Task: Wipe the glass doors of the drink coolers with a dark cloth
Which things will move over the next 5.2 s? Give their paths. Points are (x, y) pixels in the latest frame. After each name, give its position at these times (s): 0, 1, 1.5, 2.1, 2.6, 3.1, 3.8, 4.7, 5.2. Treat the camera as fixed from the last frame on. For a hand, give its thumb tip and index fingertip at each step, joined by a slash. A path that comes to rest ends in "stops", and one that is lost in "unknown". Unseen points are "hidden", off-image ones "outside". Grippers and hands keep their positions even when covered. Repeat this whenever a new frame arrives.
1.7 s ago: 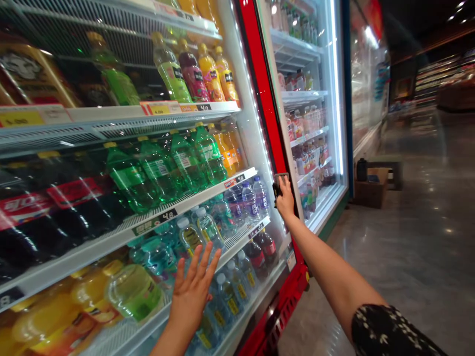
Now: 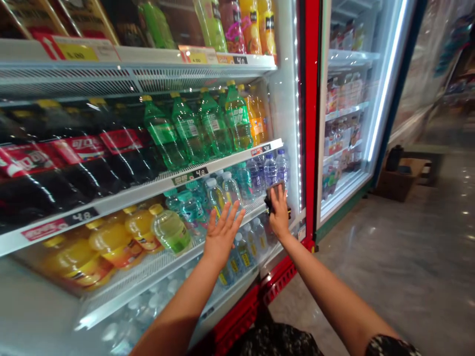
dark gray cleaning cloth: (273, 199) (234, 239) (220, 248) (176, 265) (131, 303) (100, 348) outside outside outside
left hand: (229, 240)/(244, 212) (164, 313)/(167, 277) (138, 318)/(154, 286) (120, 340)/(131, 307) outside outside outside outside outside
right hand: (276, 216)/(273, 192) (239, 252)/(217, 239) (226, 263)/(201, 253) (185, 283)/(150, 275) (142, 320)/(91, 326) outside outside outside outside

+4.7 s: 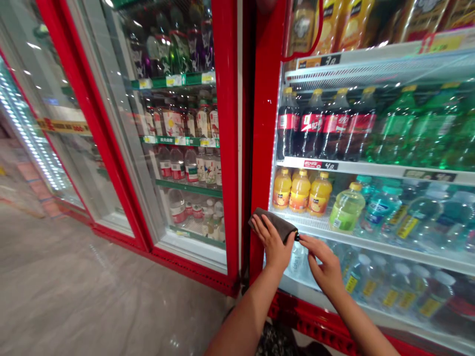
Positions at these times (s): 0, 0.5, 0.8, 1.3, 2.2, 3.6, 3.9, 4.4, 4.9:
dark gray cleaning cloth: (274, 226) (275, 226) (264, 230) (262, 228) (318, 239) (391, 248) (458, 265) outside outside
left hand: (287, 233)/(263, 217) (291, 239)/(284, 219) (276, 238)/(273, 223) (274, 235)/(267, 220) (326, 247)/(327, 238) (391, 263)/(411, 252) (435, 278)/outside outside outside
right hand: (311, 253)/(298, 243) (325, 270)/(310, 251) (325, 268)/(310, 248) (327, 266)/(312, 247) (400, 299)/(382, 286) outside/(474, 294) outside outside outside

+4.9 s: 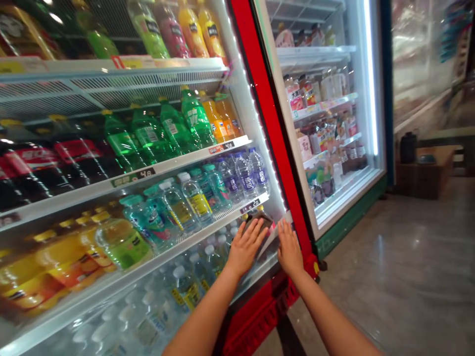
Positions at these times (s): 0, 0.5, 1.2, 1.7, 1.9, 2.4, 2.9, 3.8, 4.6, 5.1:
dark gray cleaning cloth: (257, 223) (275, 216) (291, 225) (270, 220) (271, 248) (246, 257) (197, 278) outside outside outside
left hand: (257, 241)/(269, 229) (277, 232)/(287, 223) (292, 238)/(301, 232) (270, 239)/(279, 226) (271, 259)/(281, 248) (242, 278)/(254, 263) (199, 304)/(203, 284) outside outside outside
right hand: (285, 247)/(280, 222) (297, 243)/(293, 218) (310, 239)/(301, 222) (299, 240)/(291, 224) (297, 240)/(287, 224) (275, 245)/(265, 230) (246, 259)/(233, 246) (202, 308)/(180, 307) (172, 346)/outside (172, 342)/outside

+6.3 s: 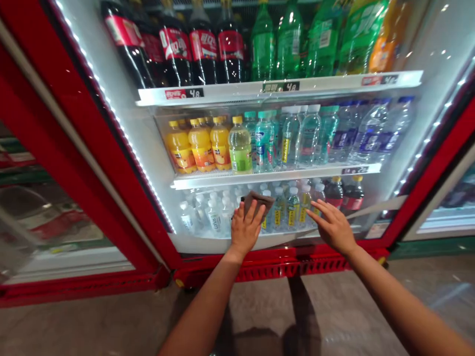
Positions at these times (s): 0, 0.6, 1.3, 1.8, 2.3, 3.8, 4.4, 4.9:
dark gray cleaning cloth: (256, 206) (296, 214) (320, 205) (355, 203) (384, 200) (356, 209) (311, 233) (291, 226)
left hand: (253, 224)/(262, 209) (283, 226)/(304, 220) (304, 212)/(329, 212) (345, 212)/(362, 212) (373, 210)/(389, 210) (343, 223)/(360, 218) (303, 243)/(316, 238) (279, 235)/(294, 230)
right hand: (320, 221)/(304, 211) (340, 232)/(320, 218) (359, 233)/(348, 208) (376, 226)/(378, 202) (391, 230)/(393, 207) (389, 232)/(382, 213) (366, 227)/(355, 208) (327, 226)/(312, 215)

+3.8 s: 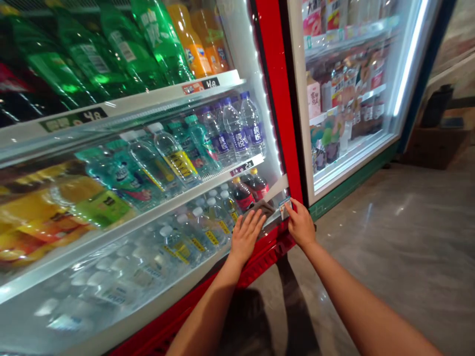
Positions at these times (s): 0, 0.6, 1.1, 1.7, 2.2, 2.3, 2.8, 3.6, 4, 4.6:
dark gray cleaning cloth: (260, 211) (231, 256) (204, 264) (166, 296) (149, 332) (143, 336) (69, 350) outside (164, 316) outside
left hand: (255, 230)/(265, 219) (226, 272)/(236, 260) (195, 281)/(206, 268) (160, 321)/(168, 304) (138, 352)/(150, 338) outside/(139, 346) outside (106, 354)/outside (174, 336)/(170, 318) outside
right hand: (292, 218)/(282, 204) (271, 226)/(255, 214) (236, 245)/(218, 242) (194, 269)/(175, 274) (156, 294)/(130, 306) (150, 299)/(123, 315) (135, 322)/outside (140, 323)/(98, 352) (135, 314)/(78, 350) (154, 309)/(133, 323)

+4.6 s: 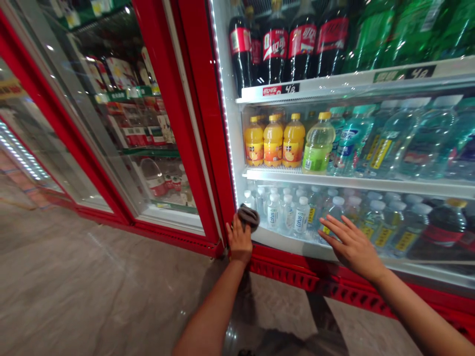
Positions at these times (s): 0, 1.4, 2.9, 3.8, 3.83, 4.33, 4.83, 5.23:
dark gray cleaning cloth: (248, 218) (322, 209) (226, 180) (196, 71) (194, 58) outside hidden hidden
left hand: (246, 231)/(250, 217) (286, 219)/(280, 189) (243, 224)/(230, 203) (226, 138)/(204, 111) (224, 132)/(203, 104) (200, 45)/outside unknown
right hand: (333, 238)/(317, 233) (325, 218)/(311, 207) (224, 191)/(215, 190) (196, 83)/(178, 80) (194, 73)/(175, 70) outside unknown

